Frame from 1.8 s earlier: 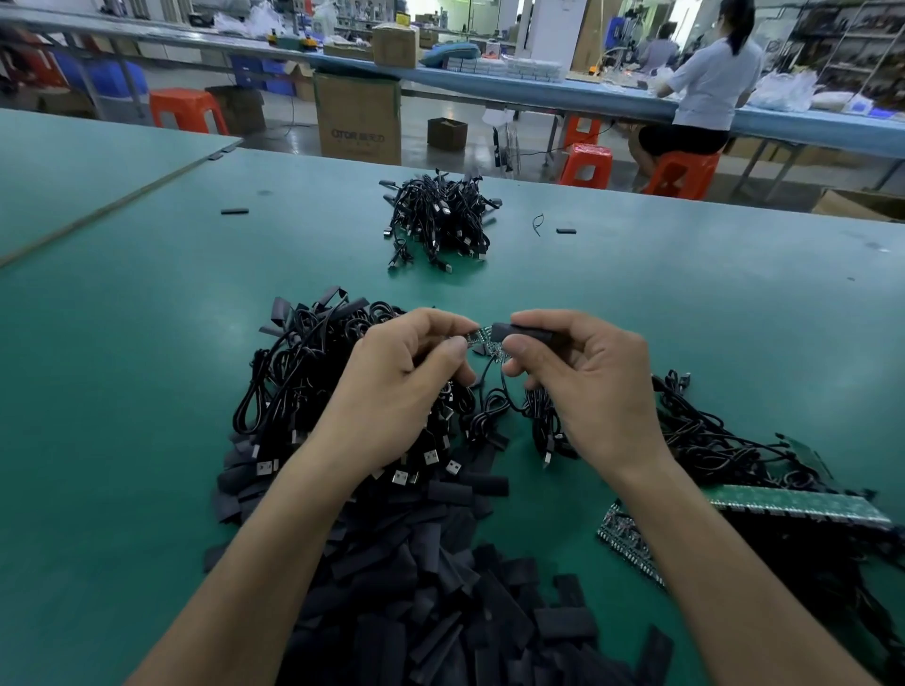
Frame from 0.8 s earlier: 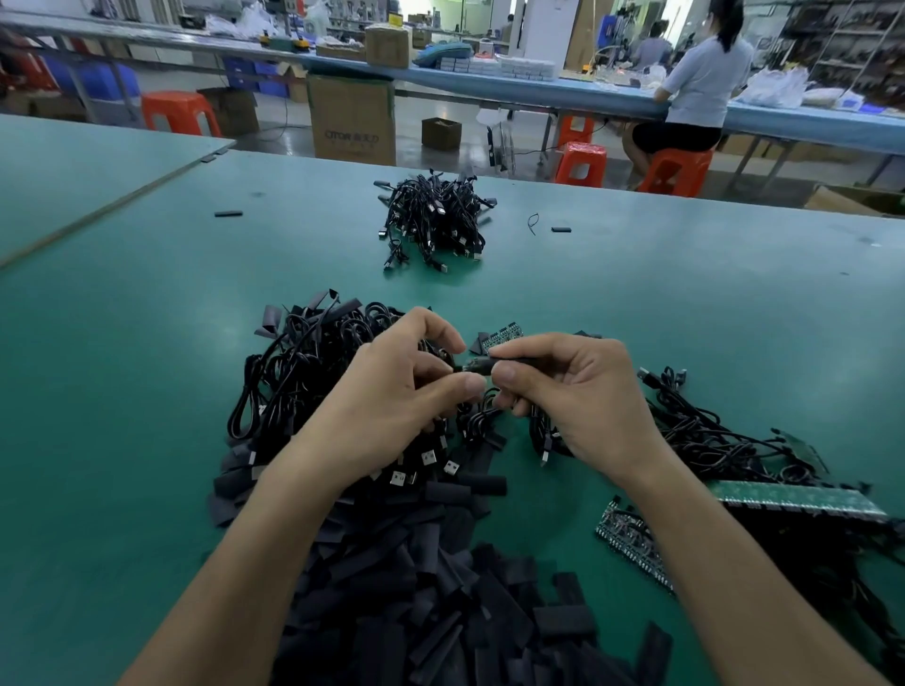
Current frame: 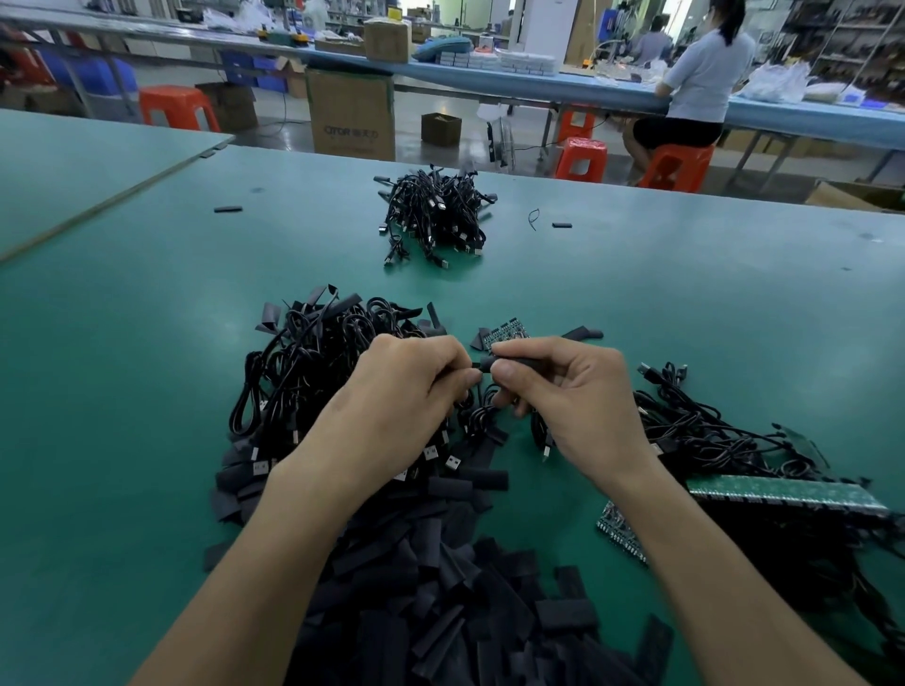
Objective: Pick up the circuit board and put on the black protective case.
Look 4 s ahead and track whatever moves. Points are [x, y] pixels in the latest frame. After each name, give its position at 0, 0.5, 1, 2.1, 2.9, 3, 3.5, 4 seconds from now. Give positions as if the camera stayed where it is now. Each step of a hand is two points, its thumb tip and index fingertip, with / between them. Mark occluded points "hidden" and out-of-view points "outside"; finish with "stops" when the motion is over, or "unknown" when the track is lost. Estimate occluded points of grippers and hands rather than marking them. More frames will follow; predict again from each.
black protective sleeve: [512, 362] [503, 348] [492, 321] [532, 291] hidden hidden hidden hidden
green circuit board strip with black USB cables: [505, 332] [505, 332] [505, 332] [505, 332] [509, 338] [506, 314] [466, 297] [501, 340]
small circuit board with black USB cable: hidden hidden hidden hidden hidden hidden [441, 306] [463, 343]
left hand: [475, 365]/[467, 385] [484, 363]/[476, 385] [479, 354]/[479, 378] [502, 382]/[487, 380] [360, 314]/[316, 280] [368, 305]/[341, 273] [450, 325]/[421, 283] [486, 361]/[471, 363]
right hand: [495, 370]/[494, 350] [506, 342]/[523, 318] [485, 321]/[495, 286] [529, 287]/[552, 273] [534, 385]/[539, 345] [530, 365]/[533, 321] [547, 372]/[534, 339] [497, 364]/[516, 322]

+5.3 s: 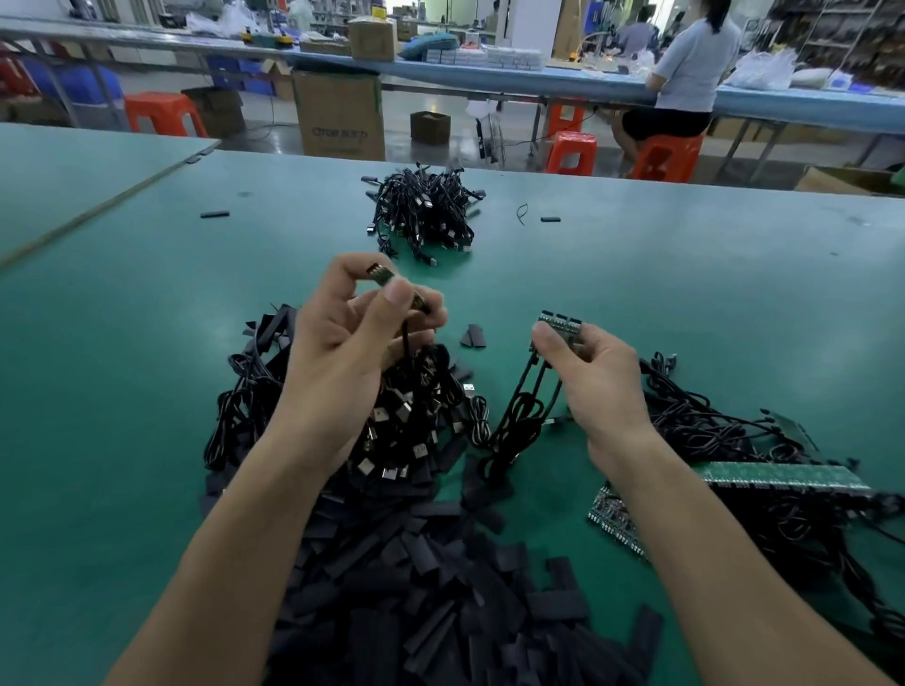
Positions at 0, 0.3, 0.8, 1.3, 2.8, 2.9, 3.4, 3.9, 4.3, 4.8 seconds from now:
green circuit board strip with black USB cables: [560, 328] [552, 339] hidden hidden [405, 319] stops
small circuit board with black USB cable: [396, 286] [357, 266] [410, 287] [466, 322] [478, 338] [479, 338] [483, 341] [468, 362] [467, 367] [474, 355]
black protective sleeve: hidden hidden hidden [487, 483] [528, 339] [530, 338] [527, 343] [509, 363] [504, 369] [511, 357]
left hand: [403, 284]/[403, 281] [365, 263]/[371, 259] [405, 308]/[397, 245] [447, 335]/[469, 315] [456, 352]/[471, 326] [457, 352]/[474, 325] [463, 353]/[480, 330] [465, 365]/[467, 344] [476, 372]/[462, 357] [479, 359]/[471, 367]
right hand: [536, 322]/[536, 340] [536, 327]/[568, 373] [477, 507]/[499, 490] [513, 481]/[497, 468] [505, 346]/[518, 311] [505, 343]/[517, 317] [503, 342]/[513, 324] [486, 375]/[484, 344] [488, 374]/[487, 355] [501, 362]/[502, 344]

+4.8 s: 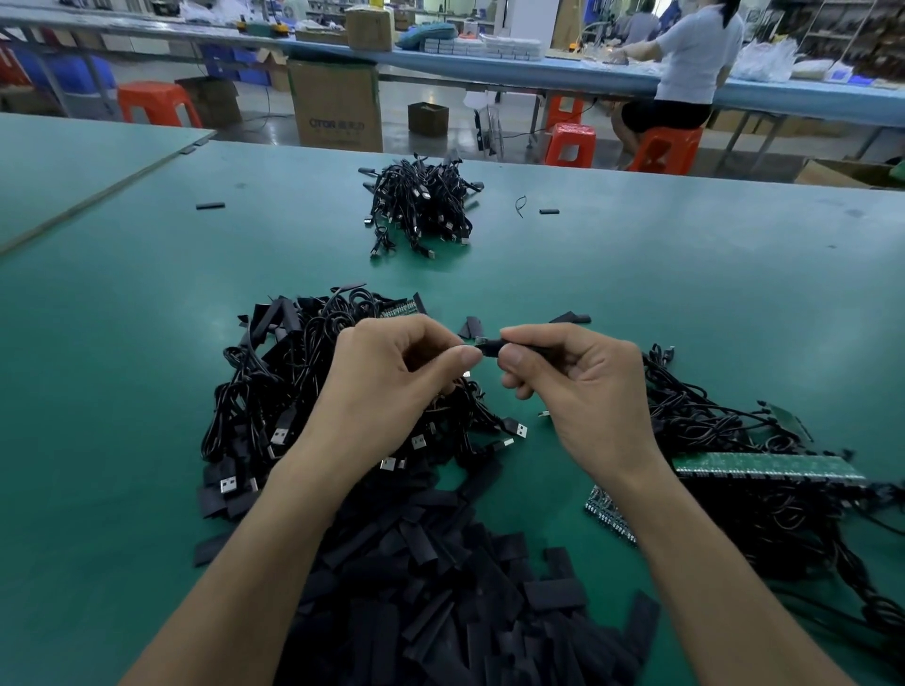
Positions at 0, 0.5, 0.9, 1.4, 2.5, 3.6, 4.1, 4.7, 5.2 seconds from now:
green circuit board strip with black USB cables: [403, 310] [403, 310] [403, 310] [403, 310] [457, 315] [520, 314] [462, 347] stops
black protective sleeve: [509, 348] [512, 341] [503, 331] [531, 279] [328, 269] stops
small circuit board with black USB cable: hidden hidden hidden hidden [437, 318] [364, 274] [410, 269] [457, 307] [458, 320]
black protective sleeve: hidden hidden hidden hidden hidden hidden hidden [485, 382] [510, 359]
left hand: [477, 351]/[469, 359] [471, 362]/[477, 370] [477, 356]/[484, 368] [489, 386]/[482, 358] [451, 319]/[444, 320] [364, 249]/[371, 263] [398, 295]/[407, 222] [445, 326]/[443, 309] [448, 328]/[449, 323]
right hand: [499, 354]/[500, 335] [498, 348]/[514, 305] [491, 340]/[522, 290] [526, 282]/[551, 265] [440, 356]/[439, 327] [503, 319]/[515, 313] [470, 521]/[482, 493] [491, 384]/[481, 384] [494, 368]/[496, 346]

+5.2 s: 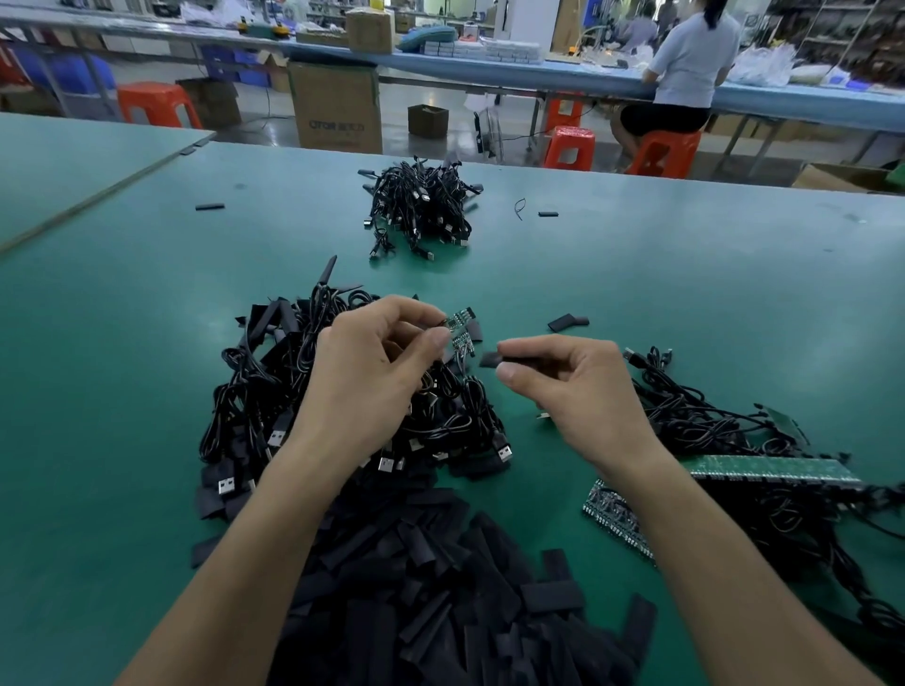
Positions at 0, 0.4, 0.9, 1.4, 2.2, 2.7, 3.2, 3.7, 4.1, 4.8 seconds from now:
small circuit board with black USB cable: [457, 321] [459, 324] [461, 324] [461, 325] [467, 337] [470, 336] [475, 335] [480, 338] [478, 337] [465, 360]
black protective sleeve: hidden hidden hidden [493, 458] [518, 338] [517, 343] [525, 339] [526, 341] [523, 340] [508, 365]
left hand: [447, 329]/[448, 324] [448, 330]/[450, 327] [452, 332]/[452, 329] [451, 332]/[453, 329] [457, 345]/[458, 340] [459, 344]/[460, 338] [463, 346]/[465, 332] [464, 349]/[468, 339] [465, 345]/[470, 338] [477, 367]/[450, 352]
right hand: [493, 369]/[495, 348] [474, 433]/[472, 416] [494, 548]/[472, 500] [467, 491]/[496, 460] [511, 348]/[507, 323] [517, 331]/[511, 358] [498, 352]/[507, 320] [495, 350]/[508, 318] [495, 348]/[502, 315] [479, 378]/[474, 351]

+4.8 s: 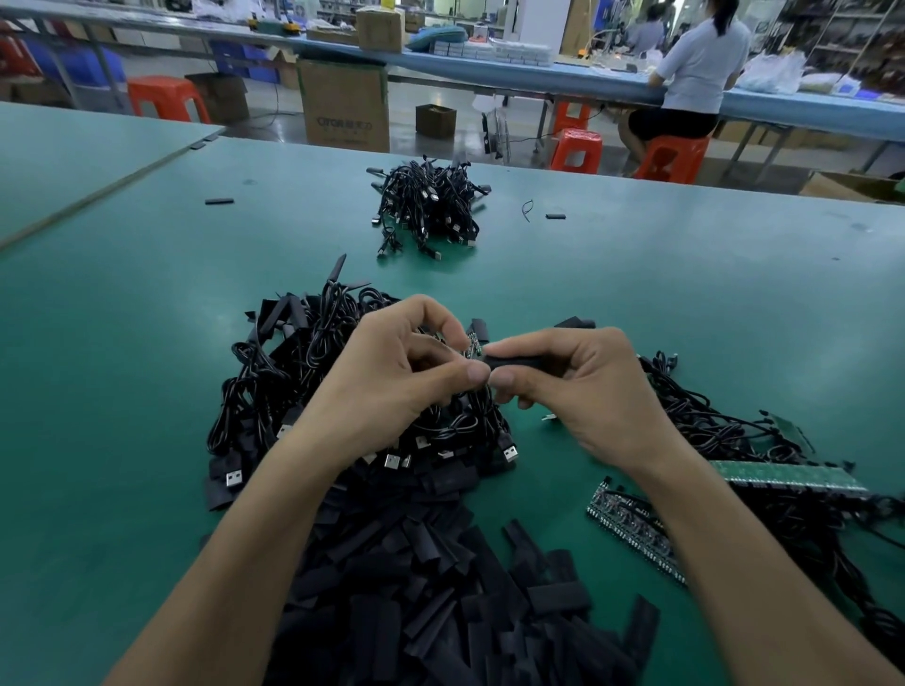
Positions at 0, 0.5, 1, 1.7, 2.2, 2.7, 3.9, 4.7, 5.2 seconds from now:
green circuit board strip with black USB cables: [472, 344] [472, 344] [472, 344] [472, 344] [472, 344] [498, 326] [479, 315] [485, 305] hidden
black protective sleeve: [518, 365] [519, 355] [510, 334] [519, 312] [445, 239] [361, 273] hidden hidden hidden
small circuit board with black USB cable: hidden hidden hidden hidden hidden [495, 327] [465, 320] [422, 263] [441, 277]
left hand: [487, 367]/[460, 351] [475, 351]/[470, 379] [479, 354]/[484, 373] [492, 375]/[484, 366] [360, 266]/[368, 259] [372, 309]/[346, 261] [480, 343]/[470, 342] [431, 277]/[433, 279] [423, 296]/[448, 252]
right hand: [489, 377]/[484, 350] [501, 364]/[503, 340] [516, 327]/[533, 298] [523, 309]/[537, 292] [485, 376]/[489, 351] [499, 390]/[506, 382] [484, 330]/[471, 332] [500, 344]/[500, 327] [471, 552]/[470, 511]

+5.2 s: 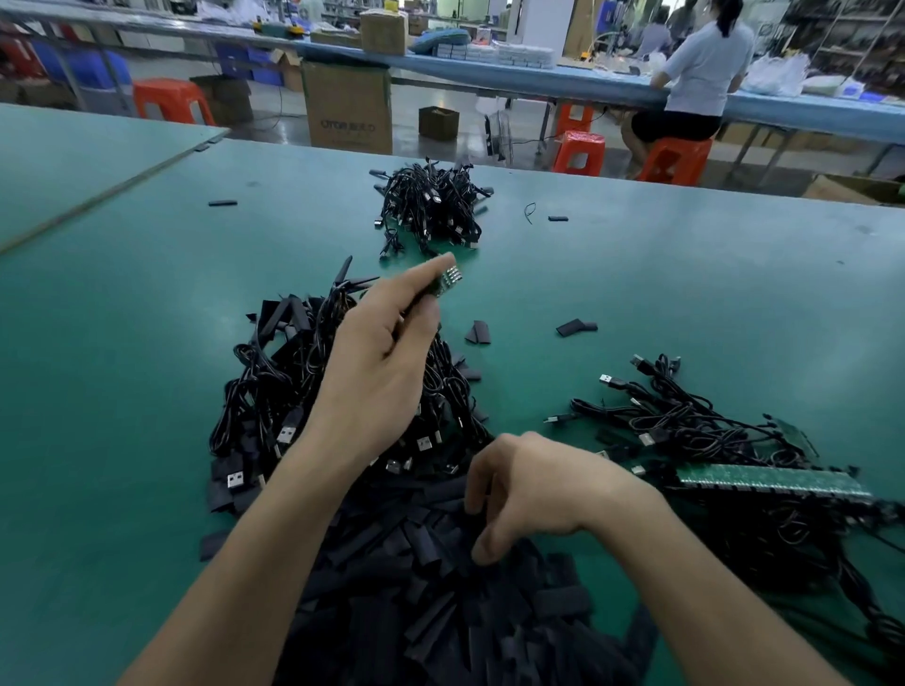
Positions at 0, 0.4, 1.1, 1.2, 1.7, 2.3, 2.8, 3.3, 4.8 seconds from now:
small circuit board with black USB cable: [444, 280] [458, 295] [452, 289] [451, 290] [455, 294] [459, 299] stops
left hand: [425, 298]/[451, 254] [449, 319]/[454, 285] [443, 306]/[453, 286] [442, 304]/[452, 286] [447, 310]/[454, 296] [452, 312]/[458, 294] [454, 315]/[460, 300] stops
right hand: [473, 556]/[472, 515] [484, 432]/[453, 432] [414, 553]/[435, 501] [425, 548]/[428, 495] [426, 536]/[421, 513] [481, 373]/[468, 371] [413, 517]/[405, 486] [420, 484]/[419, 484] [494, 380]/[509, 379]

